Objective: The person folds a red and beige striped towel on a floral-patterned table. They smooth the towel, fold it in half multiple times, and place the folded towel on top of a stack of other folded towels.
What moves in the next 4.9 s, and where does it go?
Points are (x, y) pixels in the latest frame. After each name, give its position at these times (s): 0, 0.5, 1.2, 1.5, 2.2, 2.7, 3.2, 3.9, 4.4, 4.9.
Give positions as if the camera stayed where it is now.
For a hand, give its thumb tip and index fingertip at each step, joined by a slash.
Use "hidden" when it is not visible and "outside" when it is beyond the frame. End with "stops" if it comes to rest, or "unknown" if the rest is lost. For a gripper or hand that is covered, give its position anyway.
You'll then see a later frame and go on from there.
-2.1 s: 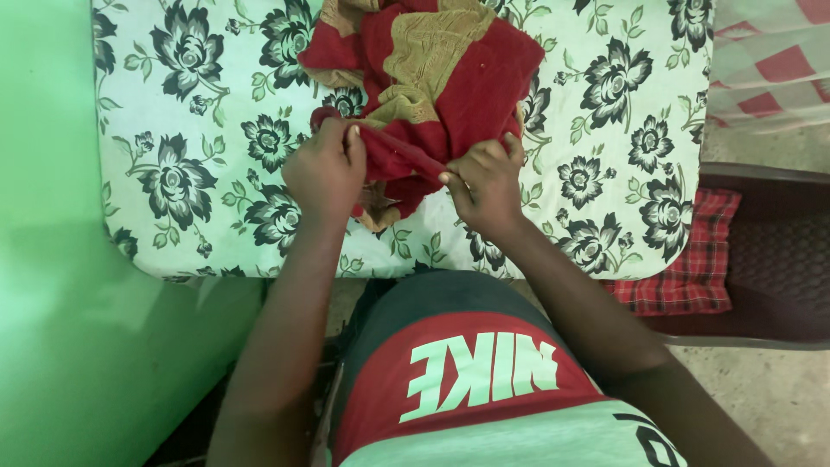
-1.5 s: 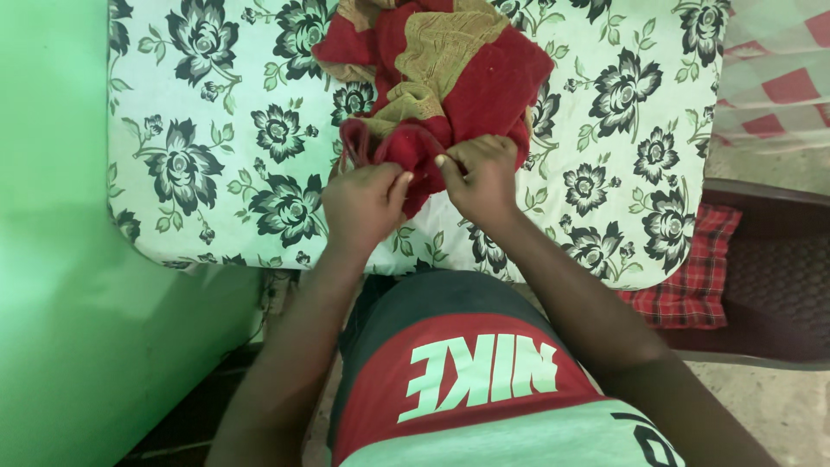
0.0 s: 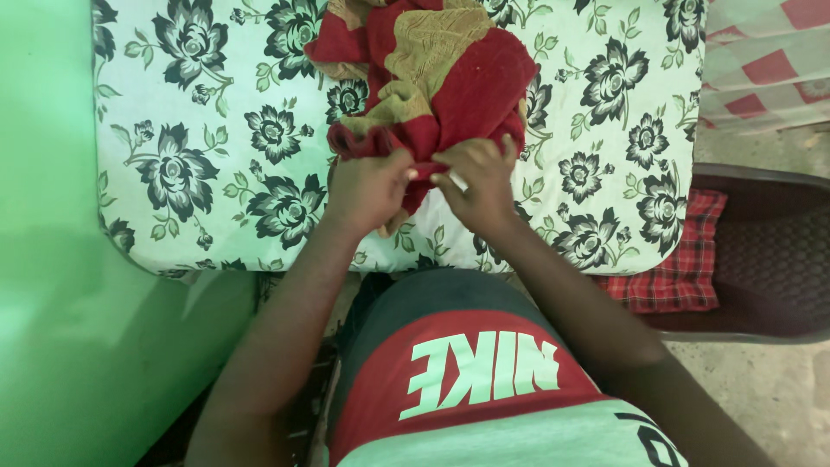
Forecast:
red and beige striped towel: (425, 93) (431, 92) (412, 97) (423, 92) (430, 73) (432, 69) (436, 72) stops
left hand: (416, 170)/(403, 171) (394, 157)/(387, 154) (375, 156)/(369, 153) (381, 154)/(373, 153) (385, 141)/(378, 140) (388, 141)/(378, 141) (386, 140)/(378, 142) (386, 136)/(378, 135) (386, 134)/(378, 135) (383, 128)/(376, 129)
right hand: (434, 177)/(437, 159) (448, 175)/(464, 149) (447, 140)/(450, 117) (453, 139)/(453, 132) (459, 118)/(457, 105) (455, 107)/(458, 101) (461, 126)/(471, 122) (473, 139)/(485, 142) (473, 141)/(490, 143) (466, 146)/(473, 141)

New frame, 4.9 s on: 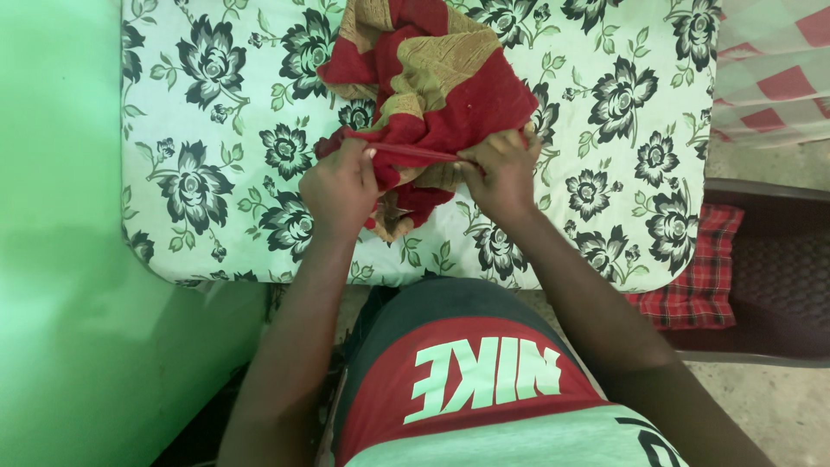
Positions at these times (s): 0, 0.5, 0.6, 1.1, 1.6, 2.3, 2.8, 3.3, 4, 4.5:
red and beige striped towel: (425, 97) (430, 102) (427, 101) (431, 98) (423, 102) (419, 105) (408, 106) (421, 100) (428, 94) (427, 98)
left hand: (369, 149)/(363, 150) (371, 136)/(357, 115) (377, 149)/(355, 113) (417, 192)/(432, 156) (421, 189)/(410, 185) (402, 185)/(394, 182) (393, 186)/(384, 184) (408, 185)/(401, 183) (400, 167)/(393, 163) (395, 167)/(388, 163)
right hand: (455, 164)/(462, 159) (438, 170)/(447, 173) (439, 166)/(446, 170) (430, 177)/(433, 176) (425, 186)/(429, 182) (432, 194)/(443, 171) (458, 175)/(465, 164) (466, 161)/(471, 142) (470, 153)/(479, 136) (477, 146)/(475, 135)

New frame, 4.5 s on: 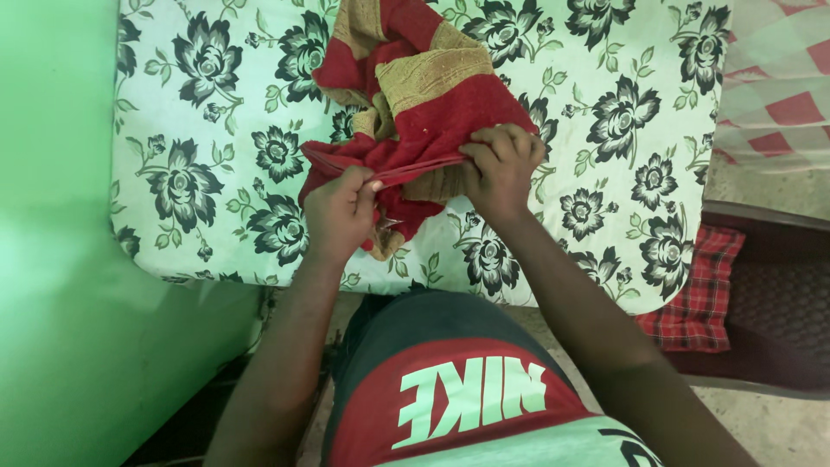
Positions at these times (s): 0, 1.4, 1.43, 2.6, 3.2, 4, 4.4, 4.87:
red and beige striped towel: (415, 110) (396, 121) (395, 121) (390, 122) (395, 117) (396, 121) (397, 127) (396, 139)
left hand: (379, 179)/(372, 174) (392, 199)/(375, 161) (396, 201)/(386, 164) (406, 183)/(395, 185) (386, 174)/(377, 175) (375, 168)/(367, 171) (366, 170)/(336, 147) (361, 248)/(344, 225)
right hand: (467, 159)/(464, 149) (413, 184)/(423, 185) (412, 184)/(421, 185) (436, 194)/(459, 166) (471, 177)/(480, 169) (462, 185)/(465, 178) (430, 202)/(441, 202) (403, 213)/(415, 212)

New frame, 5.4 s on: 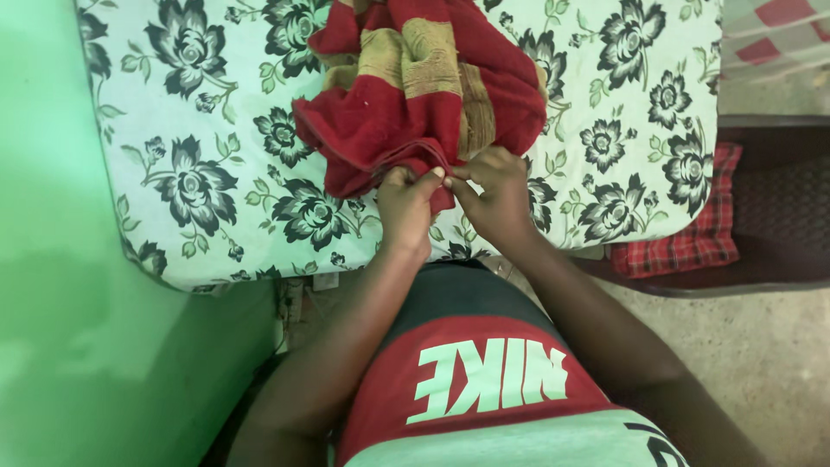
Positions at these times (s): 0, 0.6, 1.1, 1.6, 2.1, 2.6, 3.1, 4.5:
red and beige striped towel: (418, 93) (398, 121) (403, 126) (405, 126) (408, 128) (406, 128) (405, 129) (426, 91)
left hand: (438, 170)/(423, 179) (423, 189)/(410, 197) (431, 193)/(424, 205) (439, 202)/(437, 202) (441, 204)/(435, 200) (440, 208)/(437, 205) (440, 204)/(439, 202) (344, 134)/(337, 129)
right hand: (448, 180)/(455, 174) (429, 218)/(434, 212) (437, 221)/(440, 215) (448, 218)/(451, 211) (451, 222)/(456, 217) (450, 224)/(454, 228) (453, 227)/(449, 228) (564, 117)/(569, 112)

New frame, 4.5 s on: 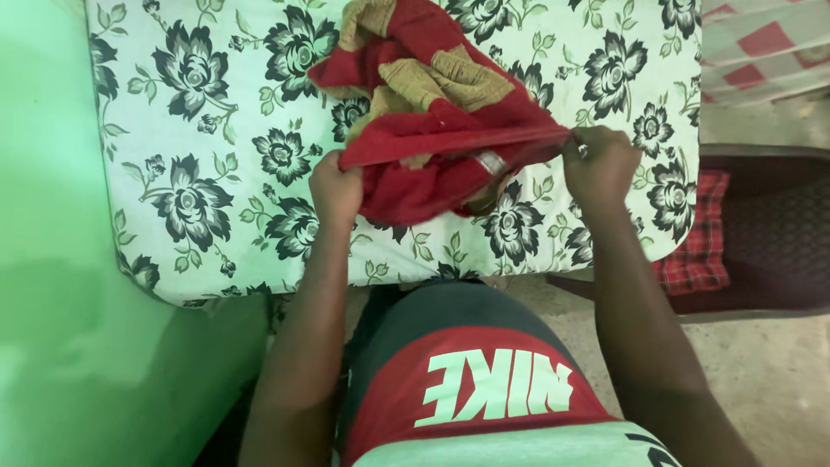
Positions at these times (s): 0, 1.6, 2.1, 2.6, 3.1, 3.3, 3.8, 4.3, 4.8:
red and beige striped towel: (434, 117) outside outside outside hidden outside hidden hidden hidden

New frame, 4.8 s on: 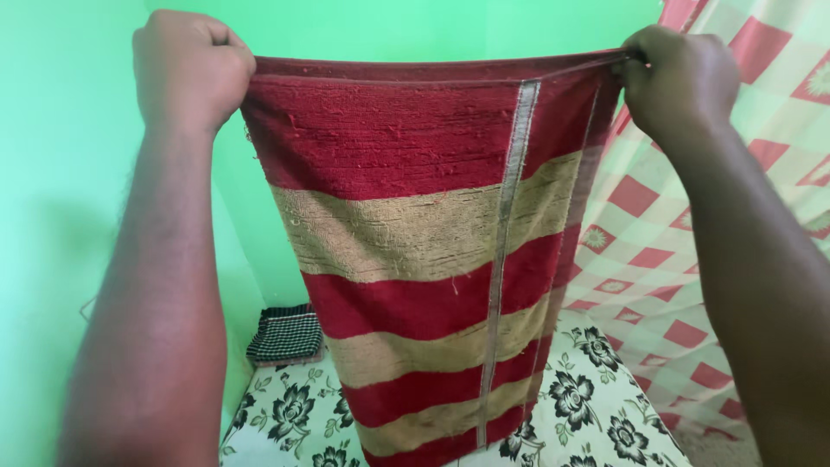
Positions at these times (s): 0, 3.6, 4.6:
red and beige striped towel: (421, 253) outside outside
right hand: (633, 61)/(632, 54) (600, 396)/(613, 395) outside

